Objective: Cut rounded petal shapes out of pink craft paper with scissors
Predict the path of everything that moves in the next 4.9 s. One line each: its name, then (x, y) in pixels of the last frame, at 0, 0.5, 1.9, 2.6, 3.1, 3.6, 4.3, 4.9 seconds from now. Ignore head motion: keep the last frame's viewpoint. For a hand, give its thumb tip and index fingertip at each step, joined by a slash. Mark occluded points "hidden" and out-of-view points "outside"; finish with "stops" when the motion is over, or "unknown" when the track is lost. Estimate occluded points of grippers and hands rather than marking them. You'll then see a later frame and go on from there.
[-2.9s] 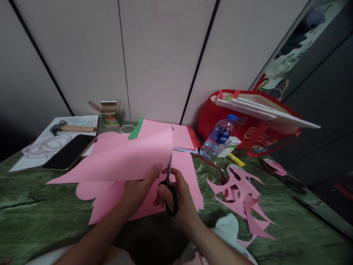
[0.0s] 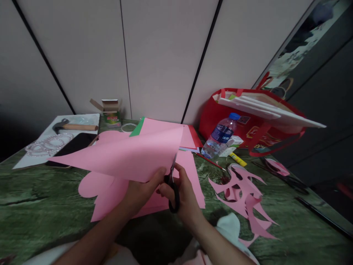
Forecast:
pink craft paper sheet: (137, 155) (138, 154) (138, 152) (140, 153) (141, 153) (140, 153) (142, 152) (144, 151)
left hand: (164, 170)/(161, 182) (164, 169)/(163, 184) (158, 165)/(154, 177) (164, 169)/(161, 176) (164, 169)/(161, 180) (163, 170)/(161, 183) (157, 168)/(153, 177) (159, 167)/(154, 173)
right hand: (158, 183)/(168, 165) (159, 181)/(168, 165) (155, 185)/(165, 168) (156, 185)/(167, 166) (157, 184)/(167, 166) (156, 185)/(167, 166) (155, 186)/(165, 167) (154, 188)/(167, 167)

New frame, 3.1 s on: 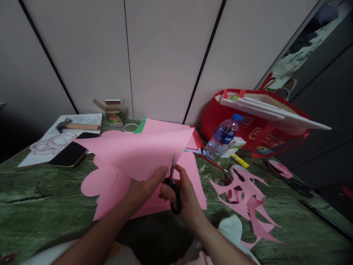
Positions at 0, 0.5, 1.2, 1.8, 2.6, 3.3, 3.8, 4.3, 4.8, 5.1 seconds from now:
pink craft paper sheet: (143, 152) (143, 153) (145, 152) (147, 151) (151, 151) (152, 150) (153, 149) (154, 148) (154, 149) (159, 153)
left hand: (166, 170)/(163, 180) (165, 170)/(163, 183) (160, 168)/(155, 177) (162, 167)/(156, 172) (164, 169)/(159, 175) (162, 168)/(156, 176) (161, 167)/(156, 173) (159, 167)/(156, 169) (160, 165)/(157, 173) (165, 169)/(163, 176)
right hand: (159, 184)/(169, 166) (158, 185)/(169, 167) (158, 186)/(167, 167) (156, 188)/(169, 168) (158, 188)/(170, 167) (158, 187)/(169, 168) (158, 186)/(168, 169) (159, 185)/(169, 169) (158, 187)/(167, 173) (157, 188)/(167, 166)

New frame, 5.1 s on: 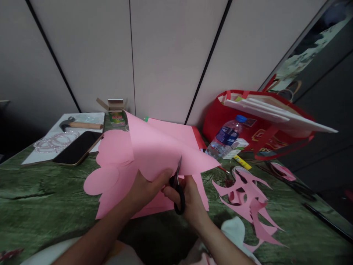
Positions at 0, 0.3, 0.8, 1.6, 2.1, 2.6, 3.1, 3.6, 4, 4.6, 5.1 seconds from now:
pink craft paper sheet: (162, 152) (162, 152) (162, 152) (162, 152) (163, 151) (166, 147) (170, 148) (170, 149) (169, 148) (171, 149) (172, 149)
left hand: (169, 169)/(166, 176) (170, 170)/(168, 176) (170, 170)/(168, 186) (167, 169)/(164, 176) (164, 168)/(161, 172) (163, 164)/(161, 169) (166, 169)/(164, 172) (167, 169)/(167, 172) (167, 170)/(165, 173) (165, 170)/(160, 177) (163, 168)/(155, 176)
right hand: (161, 188)/(171, 166) (162, 191)/(171, 164) (161, 190)/(170, 174) (161, 188)/(163, 177) (160, 189)/(168, 206) (160, 190)/(165, 173) (162, 190)/(166, 184) (163, 191)/(165, 184) (163, 190)/(166, 185) (163, 190)/(168, 189) (161, 191)/(167, 191)

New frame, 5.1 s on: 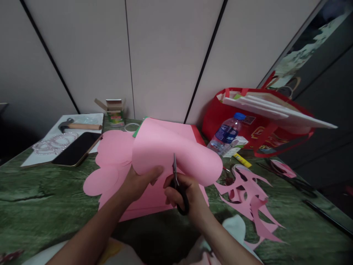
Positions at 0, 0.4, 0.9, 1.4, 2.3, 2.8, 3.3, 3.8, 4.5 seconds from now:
pink craft paper sheet: (170, 149) (169, 150) (172, 151) (173, 150) (173, 149) (173, 148) (177, 149) (185, 146) (185, 146)
left hand: (162, 167)/(154, 175) (162, 164)/(161, 164) (167, 168)/(164, 173) (166, 168)/(162, 172) (165, 168)/(160, 174) (164, 166)/(159, 172) (166, 167)/(162, 167) (168, 169)/(163, 166) (166, 170)/(161, 172)
right hand: (159, 191)/(166, 191) (160, 191)/(166, 193) (161, 192)/(166, 186) (161, 190)/(166, 187) (162, 189)/(168, 187) (162, 188)/(168, 190) (161, 191)/(167, 183) stops

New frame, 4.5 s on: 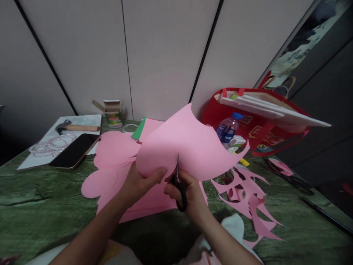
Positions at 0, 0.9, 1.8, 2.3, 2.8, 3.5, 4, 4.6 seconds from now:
left hand: (164, 171)/(160, 172) (162, 167)/(157, 172) (161, 164)/(155, 171) (165, 167)/(159, 177) stops

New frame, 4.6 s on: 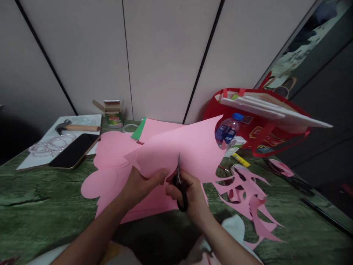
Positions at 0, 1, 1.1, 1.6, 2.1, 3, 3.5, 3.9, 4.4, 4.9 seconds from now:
pink craft paper sheet: (183, 150) (180, 151) (179, 152) (176, 153) (175, 157) (176, 160) (175, 159) (173, 158) (172, 159) (171, 161)
left hand: (166, 170)/(161, 176) (163, 168)/(156, 181) (163, 168)/(156, 179) (162, 166)/(154, 180) (165, 169)/(163, 177) (167, 170)/(162, 171) (166, 169)/(161, 174) (165, 171)/(161, 178) (164, 170)/(158, 180) (162, 166)/(156, 180)

